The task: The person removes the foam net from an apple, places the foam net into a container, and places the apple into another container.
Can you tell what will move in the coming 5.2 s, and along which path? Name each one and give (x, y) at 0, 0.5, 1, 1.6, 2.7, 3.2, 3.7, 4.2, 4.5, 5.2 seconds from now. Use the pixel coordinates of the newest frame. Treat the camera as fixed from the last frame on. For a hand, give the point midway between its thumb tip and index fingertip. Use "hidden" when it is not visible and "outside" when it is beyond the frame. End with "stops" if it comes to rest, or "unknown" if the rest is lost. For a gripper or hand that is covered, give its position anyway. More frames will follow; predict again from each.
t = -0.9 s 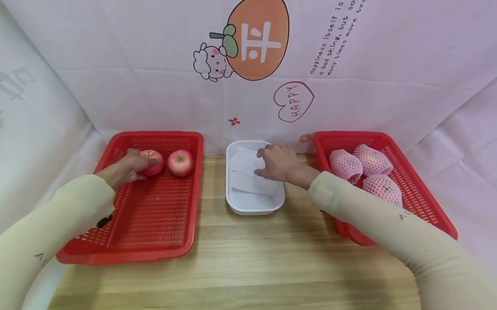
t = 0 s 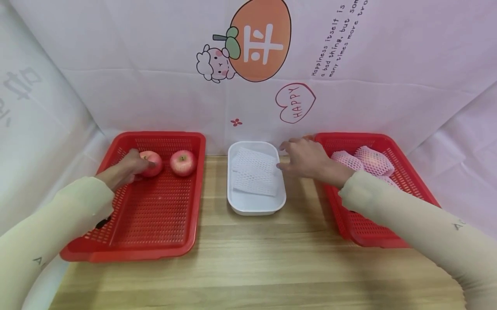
red apple: (388, 184) (388, 184) (388, 184) (388, 184) (381, 193) (380, 193) (377, 192) (373, 190) (366, 183) (339, 184)
white foam net: (388, 184) (388, 184) (388, 184) (388, 184) (384, 197) (382, 197) (379, 196) (375, 195) (366, 188) (338, 186)
left hand: (150, 160) (148, 154) (151, 148) (154, 146) (188, 168) (206, 182) (216, 194) (222, 200) (228, 206) (237, 215)
right hand: (285, 159) (309, 150) (352, 157) (387, 183) (391, 199) (383, 201) unknown

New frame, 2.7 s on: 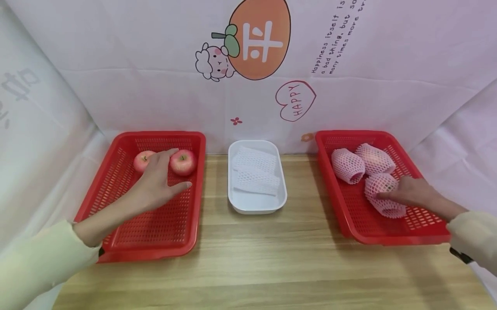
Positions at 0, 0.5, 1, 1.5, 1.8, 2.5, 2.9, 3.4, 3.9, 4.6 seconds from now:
red apple: (383, 191) (382, 191) (378, 190) (375, 189) (367, 181) (339, 182) (308, 211) (277, 238) (262, 248) (260, 245)
white foam net: (385, 195) (384, 195) (380, 194) (377, 193) (368, 186) (338, 184) (304, 211) (275, 238) (260, 248) (259, 245)
left hand: (188, 167) (206, 181) (217, 194) (223, 199) (228, 205) (237, 214) (241, 224) (246, 236) (251, 242) (249, 244)

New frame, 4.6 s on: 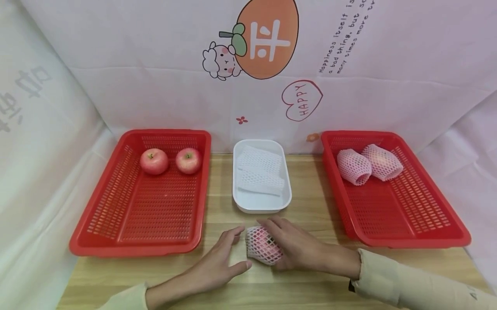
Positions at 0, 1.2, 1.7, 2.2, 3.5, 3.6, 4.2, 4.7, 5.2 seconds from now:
red apple: (266, 245) (269, 241) (269, 239) (267, 241) (257, 243) (256, 243) (252, 238) (250, 238) (241, 234)
white foam net: (264, 245) (267, 241) (266, 239) (265, 241) (260, 245) (260, 245) (264, 238) (269, 234) (280, 206)
left hand: (253, 243) (251, 242) (249, 238) (251, 237) (259, 248) (259, 248) (258, 238) (261, 236) (251, 231)
right hand: (271, 243) (272, 243) (272, 240) (269, 244) (261, 243) (261, 243) (274, 237) (285, 230) (293, 202)

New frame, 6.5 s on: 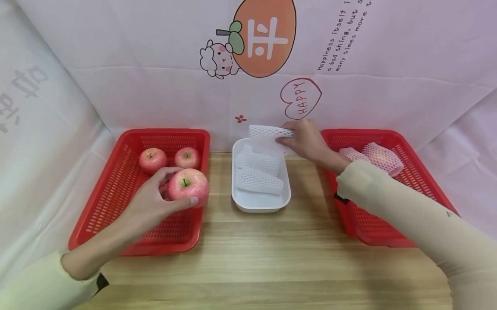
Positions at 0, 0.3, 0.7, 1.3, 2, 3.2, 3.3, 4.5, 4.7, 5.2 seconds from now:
red apple: (189, 189) (179, 182) (177, 181) (182, 186) stops
white foam net: (269, 140) (265, 140) (257, 150) (257, 157) (255, 156) (258, 158) (257, 158) (263, 159) stops
left hand: (195, 183) (184, 176) (182, 174) (188, 180) (194, 182) (195, 186) (195, 187) (186, 165) (184, 159) (188, 154)
right hand: (281, 137) (275, 137) (268, 146) (267, 157) (267, 152) (264, 146) (264, 146) (289, 145) (296, 146) (318, 149)

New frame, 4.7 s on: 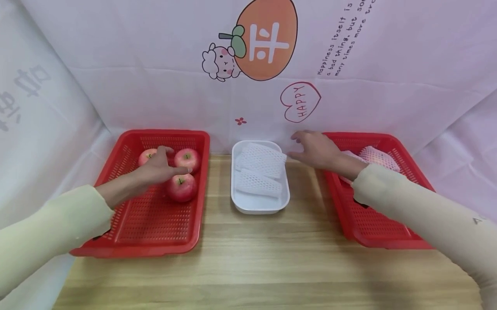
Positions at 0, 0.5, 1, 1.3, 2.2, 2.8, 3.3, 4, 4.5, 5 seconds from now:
apple in white foam net: (350, 158) (350, 158) (350, 158) (350, 158) (352, 167) (350, 166) (347, 165) (347, 165) (353, 164) (357, 160)
left hand: (184, 160) (188, 155) (196, 161) (203, 167) (221, 186) (228, 196) (230, 200) (229, 201) (233, 202) (235, 207)
right hand: (295, 148) (317, 151) (352, 153) (366, 158) (362, 174) (357, 171) (354, 167) (355, 166) (357, 164) (359, 158)

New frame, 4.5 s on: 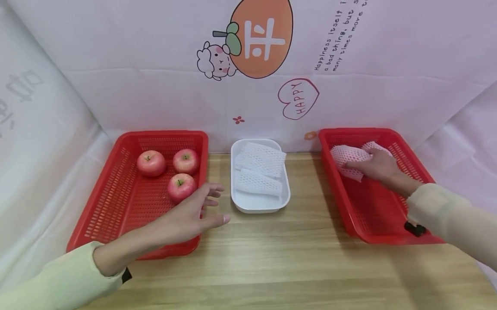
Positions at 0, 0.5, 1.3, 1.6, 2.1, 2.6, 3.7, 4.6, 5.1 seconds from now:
apple in white foam net: (350, 161) (351, 155) (337, 164) (317, 183) (291, 218) (272, 241) stops
left hand: (231, 202) (234, 207) (238, 220) (241, 230) (246, 242) (246, 250) (243, 247) (246, 245) (247, 242)
right hand: (358, 161) (360, 155) (343, 164) (323, 182) (301, 217) (282, 240) stops

